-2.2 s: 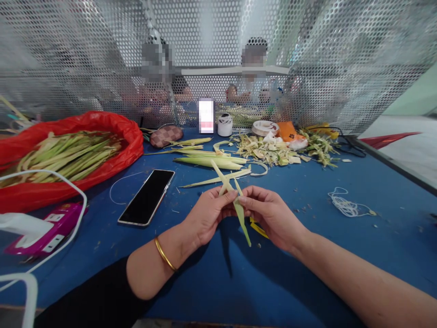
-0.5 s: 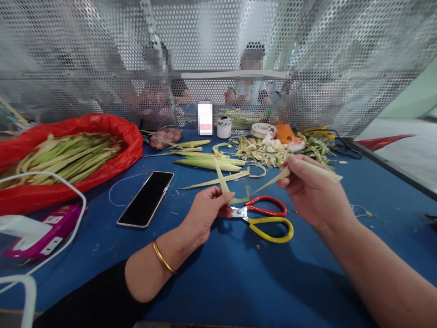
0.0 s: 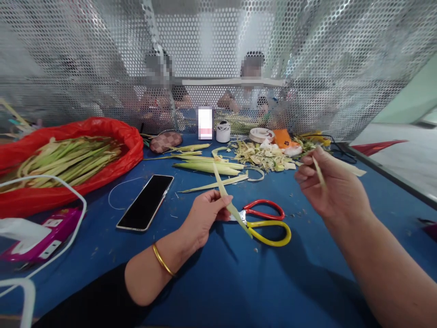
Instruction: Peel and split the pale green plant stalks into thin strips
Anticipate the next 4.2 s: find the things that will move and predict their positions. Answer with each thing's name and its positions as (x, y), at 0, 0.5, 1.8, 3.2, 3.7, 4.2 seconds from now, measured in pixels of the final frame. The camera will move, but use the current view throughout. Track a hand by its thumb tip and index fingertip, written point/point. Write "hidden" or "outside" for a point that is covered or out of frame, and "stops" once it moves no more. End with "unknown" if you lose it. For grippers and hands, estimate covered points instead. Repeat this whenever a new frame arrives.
pale green plant stalk: (226, 199) (234, 204) (242, 213) (247, 217) (244, 231) (243, 233)
thin pale green plant strip: (318, 167) (285, 199) stops
left hand: (236, 196)/(230, 201) (244, 200)/(236, 207) (246, 202)/(239, 207) (244, 200)/(242, 207) (249, 203)/(241, 212) (249, 209)/(244, 215)
right hand: (310, 147)/(314, 154) (279, 189)/(274, 179) (238, 207)/(242, 210) (242, 200)/(245, 209) (241, 199)/(245, 213) (244, 195)/(245, 210)

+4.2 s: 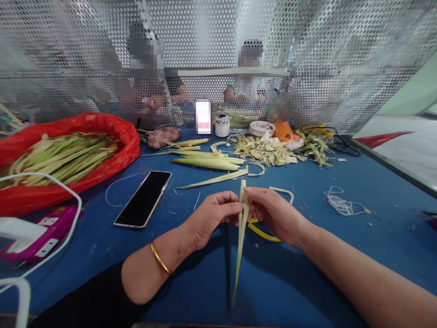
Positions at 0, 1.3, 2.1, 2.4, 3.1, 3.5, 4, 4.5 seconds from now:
pale green plant stalk: (242, 230) (245, 243) (238, 221) (240, 210) (234, 202) (236, 206) (236, 205) (231, 199)
left hand: (248, 205)/(243, 211) (247, 204)/(242, 211) (228, 183)/(228, 193) (238, 189)/(234, 192) (233, 187)/(232, 191) (235, 185)/(233, 193) (241, 192)/(237, 196) (237, 189)/(234, 195)
right hand: (242, 190)/(244, 205) (241, 196)/(248, 206) (230, 212)/(238, 214) (234, 197)/(243, 207) (235, 200)/(243, 205) (233, 203)/(240, 209) (236, 198)/(241, 205) (241, 191)/(248, 198)

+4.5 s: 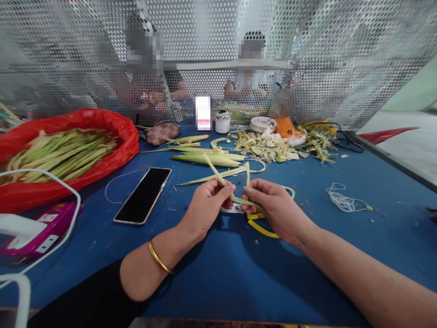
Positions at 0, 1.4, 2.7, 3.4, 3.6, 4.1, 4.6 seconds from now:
pale green plant stalk: (231, 196) (233, 195) (227, 183) (218, 182) (216, 182) (216, 185) (216, 188)
left hand: (238, 185)/(234, 192) (239, 186)/(237, 186) (232, 172)/(237, 175) (215, 164)/(223, 163) (214, 164)/(219, 163) (212, 163)/(218, 161) (209, 165)/(215, 160)
right hand: (241, 187)/(248, 195) (236, 193)/(244, 205) (253, 163)/(251, 167) (220, 200)/(221, 215) (220, 200)/(220, 215) (220, 203)/(218, 215) (220, 205)/(215, 215)

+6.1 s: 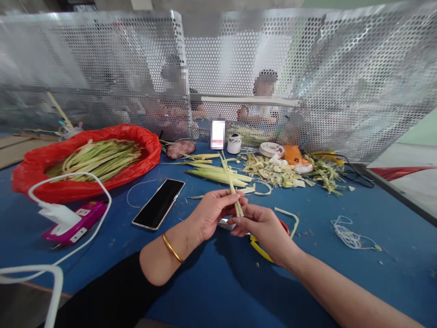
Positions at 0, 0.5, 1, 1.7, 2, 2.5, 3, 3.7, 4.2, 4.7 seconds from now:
pale green plant stalk: (234, 192) (233, 196) (213, 200) (236, 211) (243, 217) (247, 223) (234, 209) (234, 214) (228, 216) (231, 220)
thin pale green plant strip: (296, 217) (296, 217) (303, 214) (312, 211) (262, 223) (258, 230) (243, 223) (240, 229) hidden hidden
curled pale green plant strip: (270, 188) (270, 188) (270, 188) (270, 188) (270, 188) (270, 188) (270, 188) (270, 188) (269, 186) (245, 206)
left hand: (241, 195)/(244, 197) (232, 185)/(239, 188) (214, 175)/(218, 173) (238, 191)/(243, 193) (251, 197)/(253, 201) (252, 200)/(255, 203) (231, 186)/(237, 188) (232, 188)/(237, 188) (231, 191)/(236, 190) (240, 195)/(247, 197)
right hand: (229, 219)/(231, 221) (234, 208)/(232, 222) (252, 223)/(246, 226) (295, 197)/(295, 201) (256, 208)/(259, 217) (250, 211)/(252, 221) (241, 226)/(241, 228) (233, 239)/(234, 245) (270, 194)/(264, 193) (261, 218)/(252, 218)

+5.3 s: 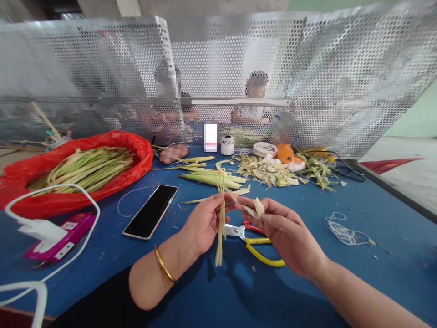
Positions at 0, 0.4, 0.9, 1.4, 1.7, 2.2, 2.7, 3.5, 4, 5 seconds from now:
pale green plant stalk: (222, 220) (222, 220) (225, 213) (228, 214) (229, 214) (230, 216) (231, 222) (235, 243) (236, 241) (238, 246)
curled pale green plant strip: (251, 209) (246, 213) (229, 229) (233, 235) (234, 234) hidden hidden hidden hidden hidden
left hand: (226, 196)/(230, 196) (226, 193)/(232, 195) (226, 190)/(230, 193) (229, 192)/(233, 194) (228, 192)/(232, 194) (233, 194)/(236, 194) (235, 198)/(236, 195) (255, 223)/(257, 212) (253, 221)/(248, 213) (258, 228)/(255, 224)
right hand: (259, 215)/(259, 218) (253, 221)/(253, 224) (248, 243)/(242, 245) (233, 233)/(237, 238) (235, 232)/(240, 239) (235, 235)/(236, 237) (229, 244)/(224, 248) (251, 216)/(242, 213) (251, 212)/(253, 222) (250, 215)/(254, 224)

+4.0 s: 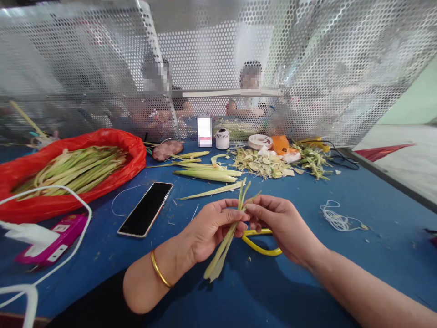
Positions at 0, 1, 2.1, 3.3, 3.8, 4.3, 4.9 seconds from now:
pale green plant stalk: (229, 234) (231, 239) (221, 224) (281, 218) (304, 219) (303, 215) (266, 214)
tangled white string: (337, 219) (337, 219) (337, 219) (339, 231) (350, 228) (347, 230) (308, 221)
left hand: (246, 214)/(242, 206) (251, 220)/(249, 217) (237, 202)/(235, 209) (303, 200)/(301, 206) (326, 203)/(325, 209) (320, 200)/(322, 204) (285, 196)/(285, 199)
right hand: (244, 205)/(246, 215) (242, 208)/(247, 217) (343, 199)/(341, 202) (295, 191)/(295, 189) (308, 189)/(310, 187) (314, 187)/(309, 188) (331, 213)/(326, 211)

